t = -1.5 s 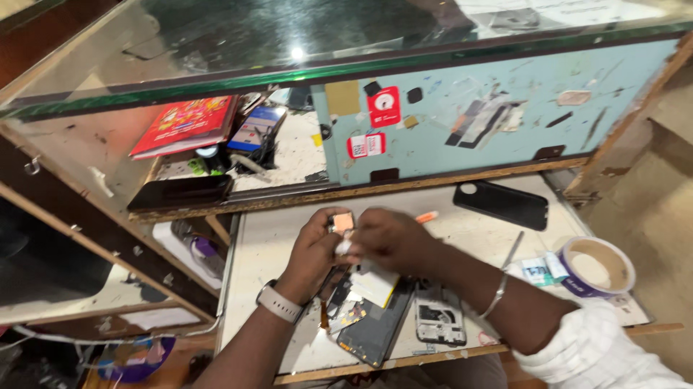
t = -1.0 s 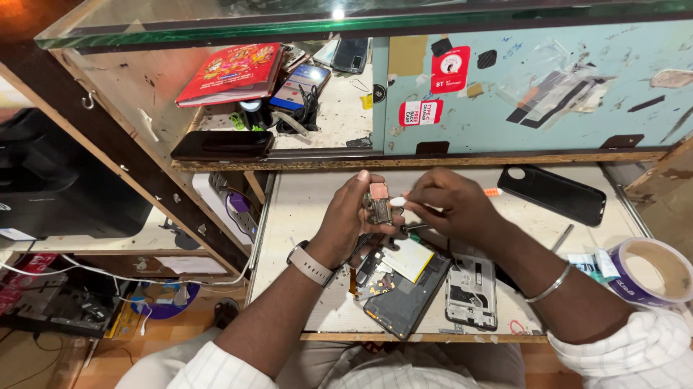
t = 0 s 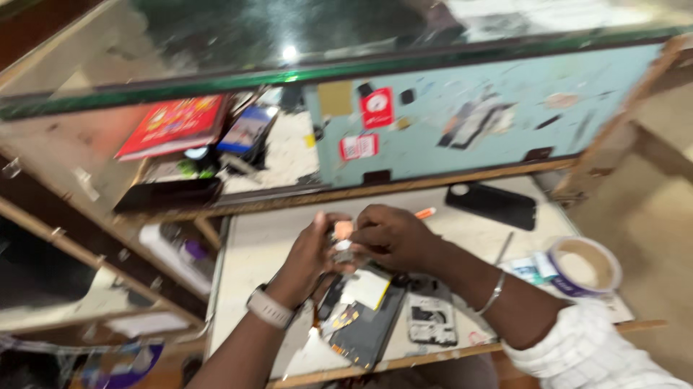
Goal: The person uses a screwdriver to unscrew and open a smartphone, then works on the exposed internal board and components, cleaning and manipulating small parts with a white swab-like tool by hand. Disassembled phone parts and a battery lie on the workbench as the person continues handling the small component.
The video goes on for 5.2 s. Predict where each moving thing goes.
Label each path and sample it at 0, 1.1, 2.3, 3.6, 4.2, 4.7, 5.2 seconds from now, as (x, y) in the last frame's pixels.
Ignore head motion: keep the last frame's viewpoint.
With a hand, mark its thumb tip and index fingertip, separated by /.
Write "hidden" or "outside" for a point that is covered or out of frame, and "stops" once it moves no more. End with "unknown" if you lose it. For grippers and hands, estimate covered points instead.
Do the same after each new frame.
orange and white toothbrush: (387, 228) (380, 219) (384, 217) (391, 217) (368, 229) (373, 226) (379, 220)
small phone circuit board with copper shield: (343, 241) (345, 263) (340, 262) (339, 254) (334, 261) (336, 261) (339, 251)
left hand: (316, 216)/(350, 225) (321, 217)/(360, 236) (316, 218)/(356, 237) (322, 217)/(350, 240) (327, 222)/(350, 241) (328, 217)/(346, 257) (322, 218)/(349, 240)
right hand: (357, 255)/(357, 246) (358, 261)/(346, 255) (359, 257)/(348, 253) (367, 252)/(353, 248) (351, 263)/(338, 264) (360, 253)/(345, 253) (369, 252)/(347, 245)

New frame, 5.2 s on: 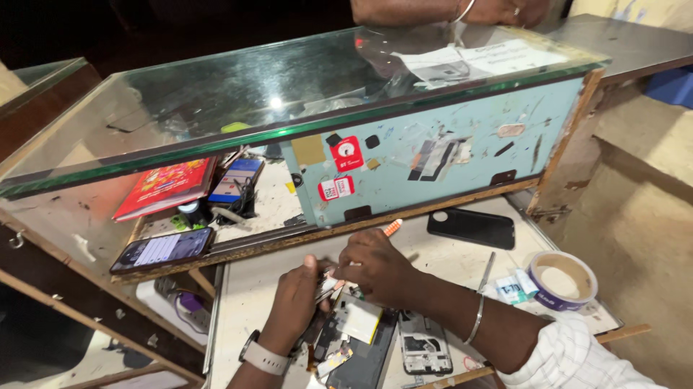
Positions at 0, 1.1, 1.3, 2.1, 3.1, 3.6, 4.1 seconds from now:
orange and white toothbrush: (364, 253) outside (639, 64) (365, 255) (370, 247) hidden hidden
small phone circuit board with copper shield: (328, 286) (322, 288) (322, 290) (322, 282) (328, 276) (329, 265) (331, 262)
left hand: (308, 256)/(337, 275) (291, 247)/(327, 274) (295, 250)/(330, 277) (299, 246)/(334, 268) (308, 242)/(333, 269) (304, 237)/(337, 256) (307, 237)/(339, 255)
right hand: (357, 285)/(336, 280) outside unknown

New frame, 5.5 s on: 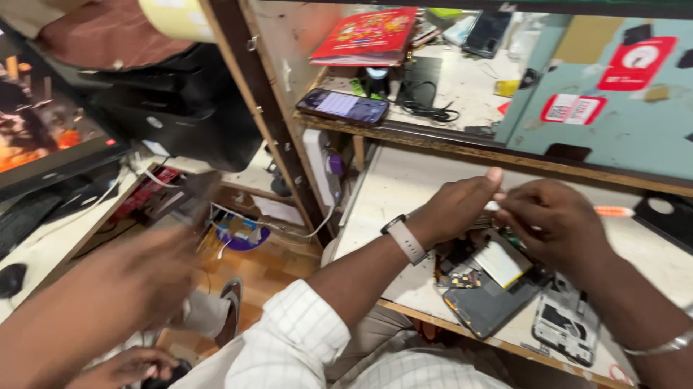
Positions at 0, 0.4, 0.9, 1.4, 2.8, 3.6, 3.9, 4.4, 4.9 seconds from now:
orange and white toothbrush: (561, 210) (553, 208) (565, 207) (557, 211) (583, 205) (602, 204) (589, 208) (578, 208) (576, 207)
small phone circuit board with copper shield: (485, 218) (481, 220) (483, 214) (481, 216) (487, 198) (481, 201) (473, 202) (477, 193) (482, 198)
left hand: (496, 174)/(503, 197) (493, 172)/(498, 196) (492, 168)/(498, 198) (481, 168)/(495, 192) (486, 196)/(496, 187) (470, 202)/(486, 188) (476, 199)/(485, 185) (471, 197)/(481, 184) (487, 201)/(493, 188)
right hand: (499, 220)/(498, 205) (502, 222)/(499, 208) (501, 221)/(502, 206) (502, 224)/(506, 215) (531, 202)/(530, 184) (526, 210)/(542, 193) (530, 204)/(536, 186) (530, 208)/(536, 192) (531, 193)/(535, 180)

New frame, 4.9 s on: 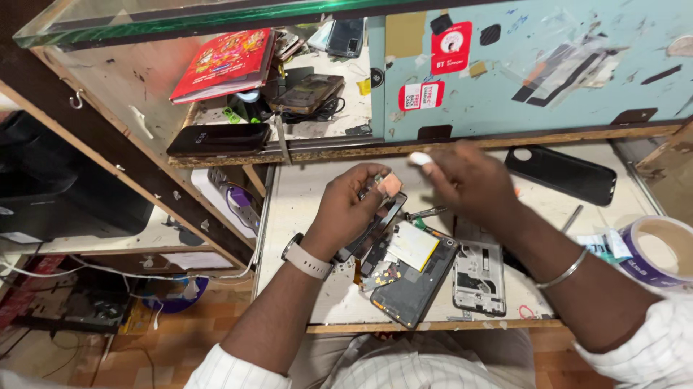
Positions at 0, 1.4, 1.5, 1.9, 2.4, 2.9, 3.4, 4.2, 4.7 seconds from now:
orange and white toothbrush: (460, 174) (444, 187) (464, 178) (445, 192) (434, 194) (428, 202) (441, 194) (452, 179) (436, 213)
small phone circuit board with copper shield: (384, 188) (381, 188) (380, 184) (379, 181) (380, 179) (381, 179) (382, 178) (382, 191) (362, 207)
left hand: (389, 189)/(391, 175) (384, 190)/(380, 178) (381, 186)/(378, 174) (369, 185)/(378, 173) (368, 184)/(379, 172) (369, 184)/(379, 172) (372, 183)/(382, 169) (378, 178)/(381, 178) (321, 155)/(383, 155)
right hand: (421, 172)/(422, 159) (400, 187)/(418, 186) (416, 176)/(429, 177) (405, 189)/(406, 175) (396, 198)/(398, 190) (397, 206)/(394, 192) (405, 198)/(401, 183) (424, 173)/(426, 158) (387, 224)/(396, 183)

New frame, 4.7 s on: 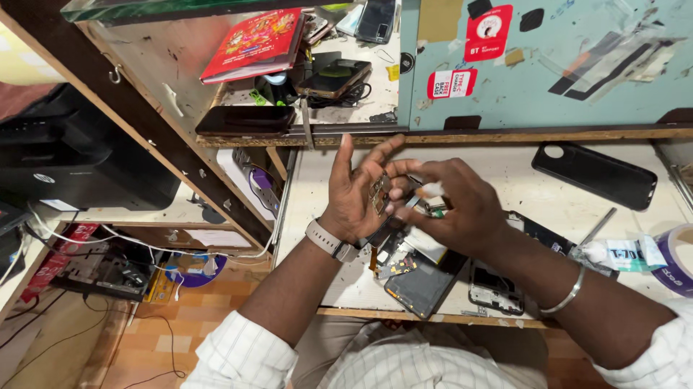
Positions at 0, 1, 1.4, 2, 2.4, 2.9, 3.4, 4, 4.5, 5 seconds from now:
orange and white toothbrush: (455, 203) (440, 202) (436, 197) (436, 195) (448, 187) (442, 199) (444, 191) (442, 198) (457, 186) (457, 188)
small phone circuit board with copper shield: (380, 193) (383, 177) (377, 174) (375, 177) (375, 172) (381, 176) (378, 173) (382, 178) stops
left hand: (343, 138)/(405, 142) (343, 138)/(399, 156) (337, 144)/(387, 152) (339, 146)/(383, 151) (338, 146)/(382, 150) (344, 144)/(388, 152) (347, 146)/(388, 153) stops
right hand: (404, 211)/(416, 170) (412, 193)/(415, 185) (403, 198)/(405, 191) (406, 199)/(406, 190) (412, 189)/(415, 183) (411, 193)/(414, 186) (411, 193)/(413, 187) (408, 195)/(416, 192) (413, 189)/(422, 188) (417, 188)/(427, 185)

